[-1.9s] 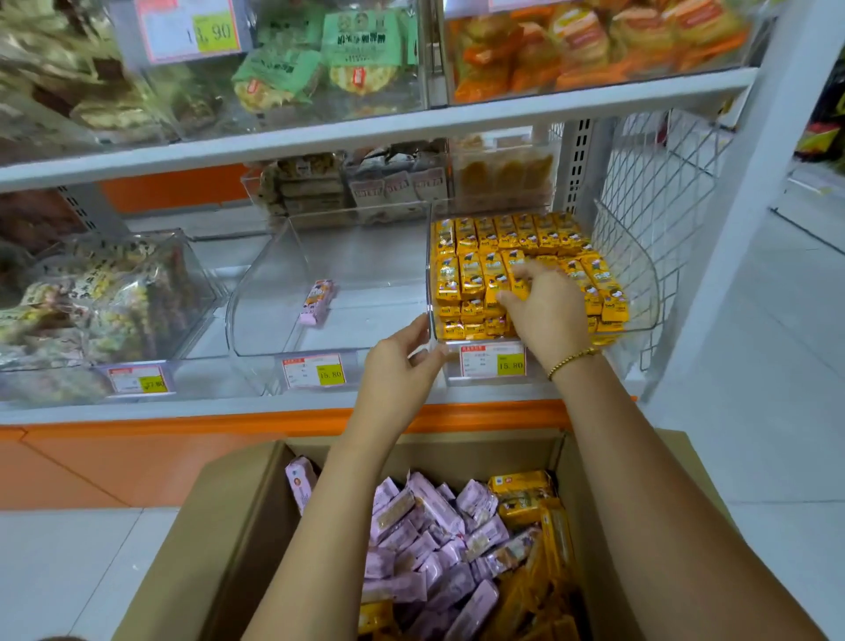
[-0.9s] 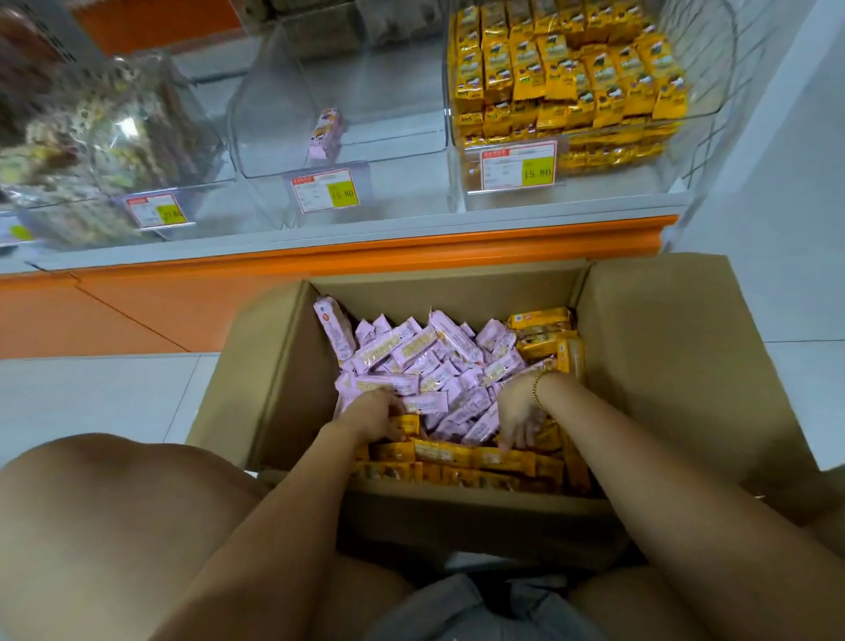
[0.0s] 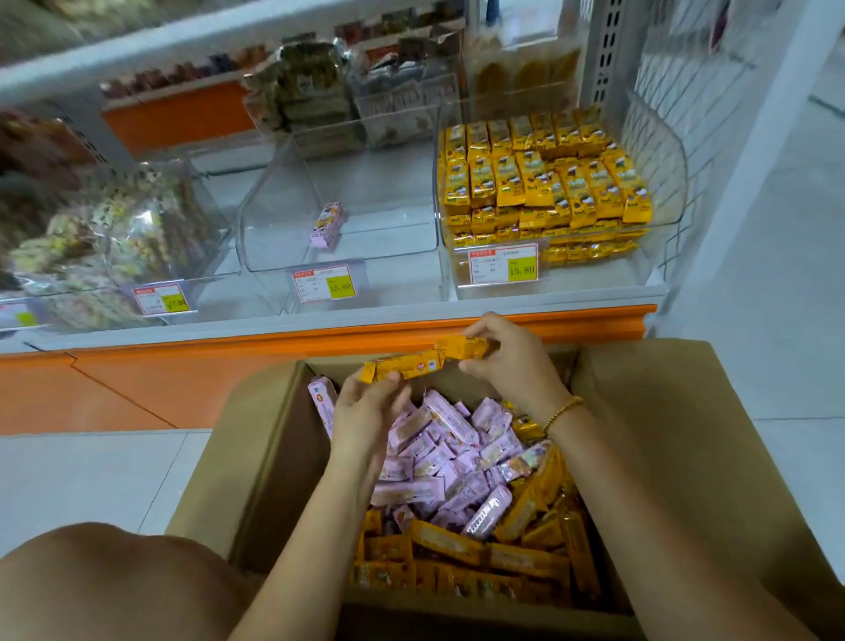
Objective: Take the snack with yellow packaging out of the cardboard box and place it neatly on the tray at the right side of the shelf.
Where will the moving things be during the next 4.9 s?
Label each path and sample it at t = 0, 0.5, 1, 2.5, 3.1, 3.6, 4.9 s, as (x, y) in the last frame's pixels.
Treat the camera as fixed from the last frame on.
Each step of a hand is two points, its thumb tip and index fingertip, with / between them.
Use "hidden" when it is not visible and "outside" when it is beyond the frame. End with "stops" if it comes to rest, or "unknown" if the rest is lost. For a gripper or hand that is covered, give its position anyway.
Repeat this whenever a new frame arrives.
yellow snack pack: (401, 366) (376, 295) (522, 135) (580, 167) stops
yellow snack pack: (462, 348) (429, 260) (617, 135) (607, 166) (607, 166) hidden hidden
yellow snack pack: hidden hidden hidden (397, 534) (388, 542) (400, 538) (397, 288)
yellow snack pack: hidden hidden hidden (568, 455) (568, 455) (562, 472) (479, 251)
left hand: (396, 377)/(388, 374) (396, 318)/(359, 297) (536, 150)/(501, 136) (440, 351)/(432, 373) (384, 536)/(382, 512) (395, 546)/(400, 519) (412, 331)/(416, 301)
right hand: (458, 367)/(465, 342) (428, 322)/(436, 274) (590, 161)/(619, 127) (501, 354)/(501, 349) (563, 434)/(549, 427) (572, 465)/(551, 452) (496, 267)/(493, 230)

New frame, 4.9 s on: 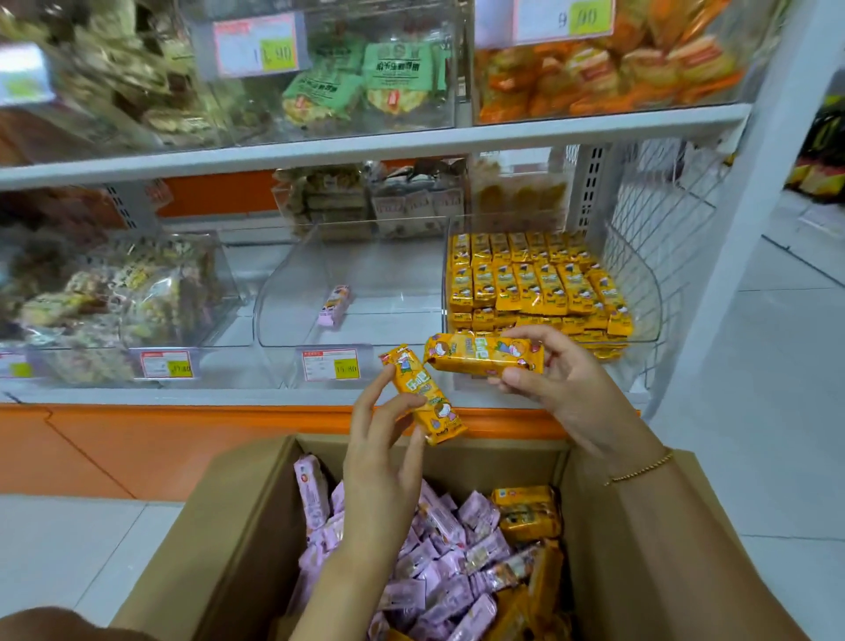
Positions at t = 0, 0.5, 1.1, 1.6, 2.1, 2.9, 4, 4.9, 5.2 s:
yellow snack pack: (422, 394) (603, 275) (603, 284) hidden hidden hidden hidden hidden hidden
yellow snack pack: (483, 353) (662, 302) (649, 292) (607, 231) (608, 240) (601, 260) (607, 280) hidden hidden
yellow snack pack: outside outside outside outside outside outside outside outside (439, 578)
yellow snack pack: hidden hidden hidden hidden hidden hidden hidden (521, 596) (507, 575)
left hand: (418, 424)/(426, 397) (557, 301)/(587, 274) (569, 296)/(593, 286) (617, 229)/(604, 253) (596, 257)/(593, 245) (600, 257)/(595, 230) (484, 420)/(458, 451) outside/(424, 626) (443, 594)/(426, 574)
right hand: (502, 373)/(497, 337) (659, 317)/(676, 282) (674, 299)/(671, 255) (610, 236)/(634, 203) (615, 238)/(616, 225) (637, 258)/(625, 253) (525, 449)/(531, 453) (524, 565)/(540, 549) (522, 570)/(526, 550)

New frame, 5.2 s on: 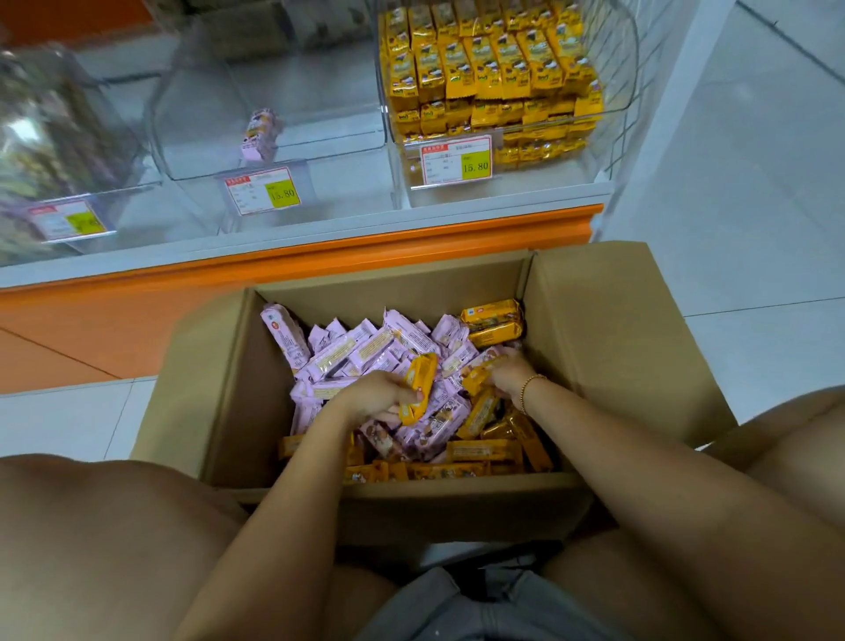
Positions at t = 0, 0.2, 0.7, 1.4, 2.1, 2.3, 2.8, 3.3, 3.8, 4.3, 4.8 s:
yellow snack pack: (419, 387) (417, 378) (388, 334) (387, 228) outside outside outside outside outside hidden hidden
yellow snack pack: (478, 377) (472, 376) (467, 380) (425, 230) (556, 71) (611, 38) outside (592, 29) (569, 32) hidden hidden
yellow snack pack: hidden hidden hidden hidden hidden hidden hidden hidden hidden (460, 44) outside
left hand: (422, 396)/(406, 386) (421, 387)/(419, 384) (387, 351)/(385, 354) (417, 247)/(425, 234) (450, 49)/(439, 30) outside/(438, 23) (584, 52)/outside (581, 70)/(574, 27) (547, 42)/(537, 0) (393, 60)/(391, 50) (388, 65)/(393, 56)
right hand: (491, 370)/(494, 356) (462, 387)/(483, 358) (462, 364)/(477, 349) (442, 240)/(422, 212) (568, 97)/(574, 80) (618, 66)/(635, 45) (633, 29)/(645, 23) (579, 58)/(582, 38) (585, 37)/(575, 34) (441, 80)/(443, 22) (399, 22)/outside

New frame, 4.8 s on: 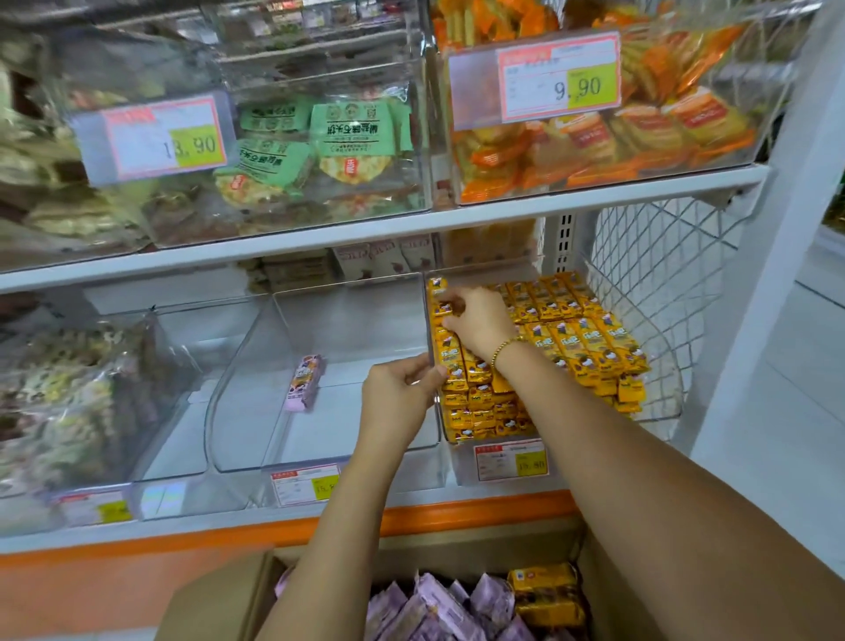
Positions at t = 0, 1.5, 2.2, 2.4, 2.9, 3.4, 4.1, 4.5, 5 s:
yellow snack pack: (543, 578) (543, 577) (497, 600) (432, 632) (409, 610) (421, 617) (499, 393) (484, 303) (459, 295)
yellow snack pack: (549, 611) (548, 604) (532, 594) (526, 598) (507, 572) (433, 572) (525, 377) (504, 295) (481, 288)
left hand: (441, 366)/(444, 355) (521, 599)/(527, 565) (496, 625)/(491, 620) outside (399, 621)/(401, 602) (413, 609)/(425, 592) (441, 422)/(420, 403) (445, 412)/(432, 380) (441, 415)/(425, 376)
right hand: (445, 315)/(438, 294) (547, 616)/(540, 607) (536, 580)/(533, 591) (526, 578)/(539, 594) (536, 565)/(538, 574) (476, 601)/(470, 585) (519, 438)/(555, 383) (482, 310)/(516, 318) (480, 286)/(489, 295)

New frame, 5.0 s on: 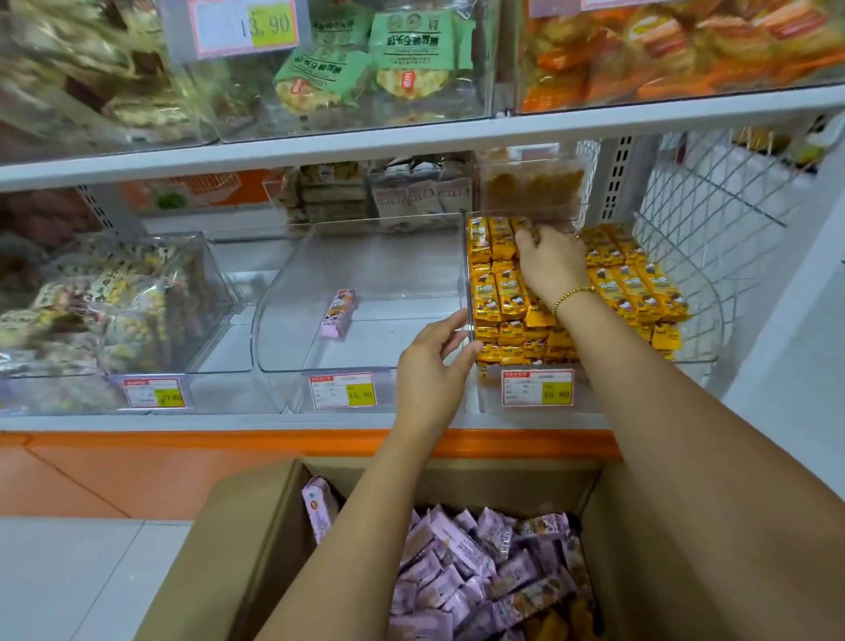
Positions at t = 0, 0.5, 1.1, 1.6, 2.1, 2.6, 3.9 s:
yellow snack pack: outside outside outside outside outside (541, 623) (472, 485)
yellow snack pack: hidden outside outside (582, 609) (564, 574) (567, 545) (494, 457)
left hand: (476, 341)/(463, 304) (452, 501)/(455, 487) outside outside outside (528, 639)/(524, 609) (462, 453)/(467, 439)
right hand: (525, 224)/(532, 237) (500, 526)/(511, 528) outside (595, 567)/(579, 566) (590, 559)/(564, 532) (580, 510)/(586, 505) (507, 497)/(507, 437)

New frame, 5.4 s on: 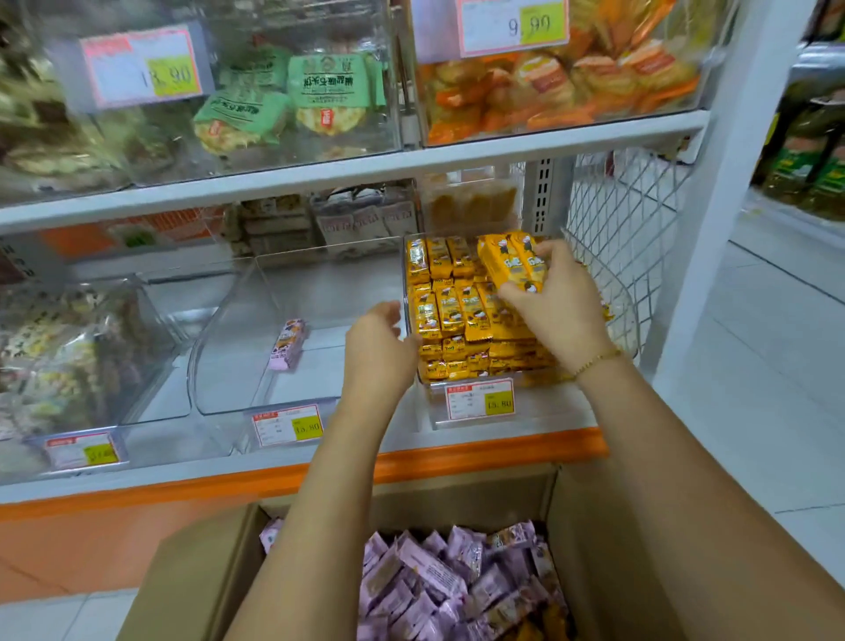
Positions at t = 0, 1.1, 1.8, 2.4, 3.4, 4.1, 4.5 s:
yellow snack pack: (503, 264) (479, 259) stops
yellow snack pack: (528, 260) (501, 259) stops
yellow snack pack: hidden hidden outside outside (425, 557) (370, 519) (378, 555)
yellow snack pack: outside outside outside outside (471, 449) (390, 470) (388, 480)
left hand: (421, 327)/(405, 300) (396, 483)/(401, 521) outside outside (390, 548)/(424, 509) (380, 512)/(358, 462) (377, 501)/(388, 475)
right hand: (502, 282)/(535, 248) (459, 471)/(473, 468) (504, 634)/(520, 622) (473, 629)/(449, 588) (503, 445)/(481, 437) (414, 480)/(398, 466) (416, 484)/(409, 466)

